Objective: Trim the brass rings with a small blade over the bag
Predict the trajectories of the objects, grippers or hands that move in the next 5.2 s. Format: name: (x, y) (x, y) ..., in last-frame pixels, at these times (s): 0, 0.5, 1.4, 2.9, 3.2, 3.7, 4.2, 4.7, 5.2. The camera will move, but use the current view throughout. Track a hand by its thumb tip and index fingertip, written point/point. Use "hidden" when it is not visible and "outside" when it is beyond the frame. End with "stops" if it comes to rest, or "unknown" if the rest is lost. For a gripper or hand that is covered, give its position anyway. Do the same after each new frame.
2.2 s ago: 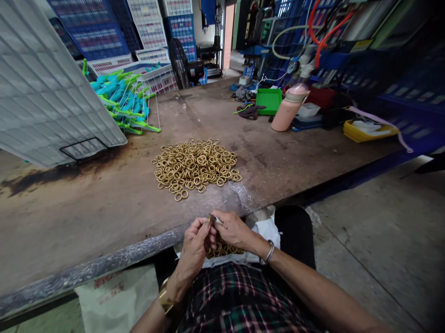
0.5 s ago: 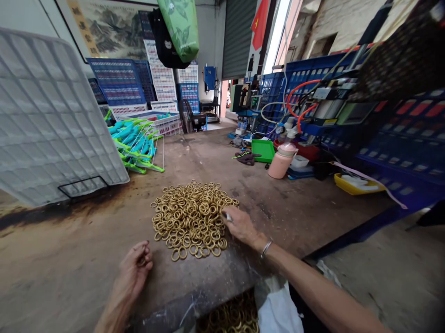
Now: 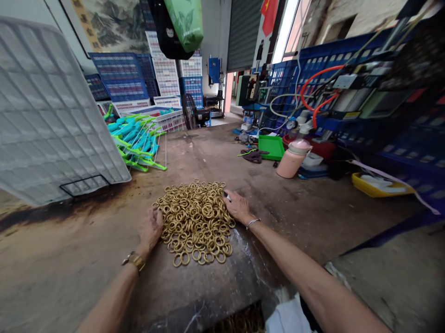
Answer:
small trimming blade: (227, 195) (210, 214) (217, 188) (169, 192) (171, 198) (223, 243) (216, 292) (218, 281) (236, 293)
pile of brass rings: (196, 218) (196, 229) (198, 232) (201, 238) (201, 238) (190, 232) (196, 234) stops
left hand: (160, 212)/(157, 208) (172, 218)/(176, 219) (150, 201)/(150, 201) (156, 199)/(156, 200) (159, 200)/(159, 204) unknown
right hand: (225, 198)/(224, 193) (211, 217)/(207, 208) (216, 190)/(212, 187) (168, 195)/(169, 199) (175, 199)/(175, 201) (219, 245)/(211, 241) (220, 297)/(209, 278) (220, 283)/(215, 276) (222, 297)/(224, 295)

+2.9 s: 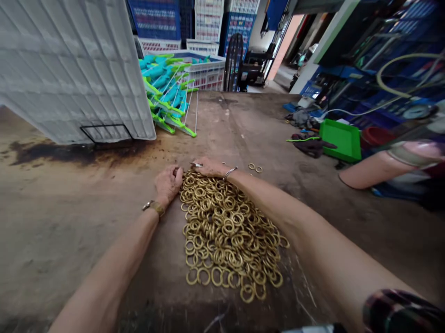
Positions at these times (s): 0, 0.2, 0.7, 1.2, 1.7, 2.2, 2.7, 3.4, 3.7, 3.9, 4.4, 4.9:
small trimming blade: (197, 166) (201, 174) (270, 256) (242, 297) (246, 288) outside outside outside outside outside (265, 301) (259, 289)
right hand: (195, 169)/(195, 173) (205, 177)/(204, 178) (264, 256)/(250, 246) (246, 305)/(235, 280) (250, 292)/(243, 280) outside/(268, 326) outside outside outside outside/(241, 330) (269, 311)/(262, 291) (272, 298)/(262, 284)

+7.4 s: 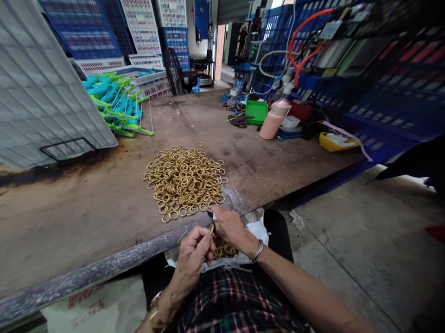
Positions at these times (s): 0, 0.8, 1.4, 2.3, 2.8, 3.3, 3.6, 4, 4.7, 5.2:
small trimming blade: (212, 216) (218, 211) (212, 217) (212, 220) (209, 221) (210, 228) (210, 227) (209, 228) (223, 212) (227, 197)
handful of brass rings: (211, 231) (196, 236) (199, 227) (200, 224) (205, 227) (204, 228) (203, 229) (203, 229) (214, 238) (202, 244)
left hand: (211, 233)/(211, 240) (199, 222)/(197, 225) (204, 224)/(205, 228) (200, 222)/(199, 230) (205, 227)/(204, 236) (203, 223)/(203, 232) (203, 224)/(202, 233) (203, 225)/(202, 233) (211, 234)/(211, 245) (205, 227)/(207, 232)
right hand: (218, 219)/(213, 214) (213, 211)/(212, 214) (204, 217)/(206, 224) (207, 221)/(204, 226) (213, 225)/(206, 219) (213, 229)/(208, 228) (213, 229)/(208, 227) (213, 229)/(207, 227) (227, 215)/(222, 211) (229, 198)/(226, 197)

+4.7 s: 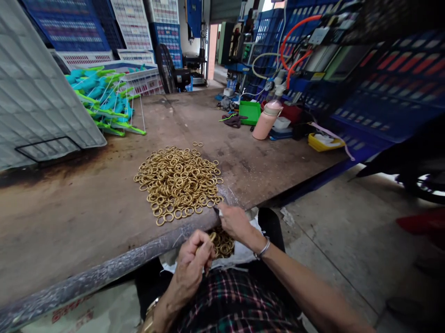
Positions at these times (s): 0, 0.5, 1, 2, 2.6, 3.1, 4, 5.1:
small trimming blade: (218, 212) (222, 197) (216, 201) (212, 200) (206, 204) (200, 216) (203, 206) (205, 209)
handful of brass rings: (211, 240) (198, 246) (195, 221) (190, 217) (196, 215) (194, 219) (186, 228) (192, 219)
left hand: (208, 236)/(208, 247) (201, 228)/(204, 233) (202, 220)/(202, 211) (195, 209)/(196, 214) (197, 211)/(197, 218) (193, 213)/(194, 219) (187, 211)/(190, 217) (194, 216)/(196, 219)
right hand: (223, 215)/(218, 211) (224, 198)/(221, 197) (209, 209)/(207, 208) (205, 198)/(202, 199) (197, 205)/(200, 214) (204, 217)/(199, 216) (194, 208)/(196, 221) (195, 210)/(200, 218)

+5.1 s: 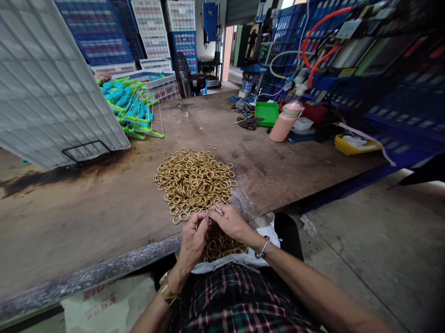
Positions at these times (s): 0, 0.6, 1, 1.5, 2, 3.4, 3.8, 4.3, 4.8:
small trimming blade: (219, 211) (219, 211) (217, 211) (214, 223) (213, 222) (227, 208) (227, 209) (225, 212) (226, 213)
handful of brass rings: (207, 220) (209, 223) (209, 223) (209, 226) (209, 227) (209, 215) (213, 215) (213, 222) (216, 224)
left hand: (209, 217)/(210, 220) (209, 219)/(210, 222) (208, 219)/(210, 222) (209, 220)/(209, 223) (210, 221)/(209, 227) (206, 212)/(207, 209) (214, 214)/(216, 218) (213, 218)/(214, 224) (217, 223)/(216, 229)
right hand: (210, 211)/(214, 220) (209, 212)/(214, 221) (210, 211)/(215, 221) (217, 223)/(214, 224) (219, 223)/(214, 221) (217, 211)/(219, 215) (217, 207)/(220, 218) (217, 212)/(219, 218) (219, 213)/(218, 219)

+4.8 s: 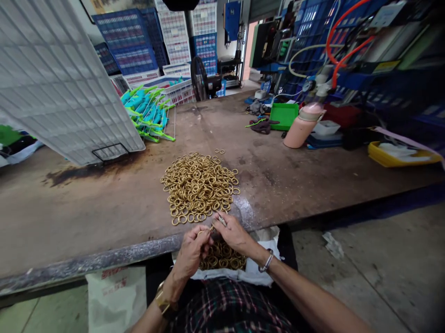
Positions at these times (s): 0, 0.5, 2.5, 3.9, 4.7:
small trimming blade: (221, 220) (219, 227) (223, 214) (219, 231) (218, 227)
left hand: (209, 230)/(209, 235) (210, 223)/(209, 231) (229, 250)/(230, 253) (209, 236)/(210, 241) (207, 238)/(207, 242)
right hand: (214, 219)/(213, 225) (222, 229)/(213, 229) (228, 216)/(225, 214) (208, 231)/(209, 237) (208, 228)/(206, 235)

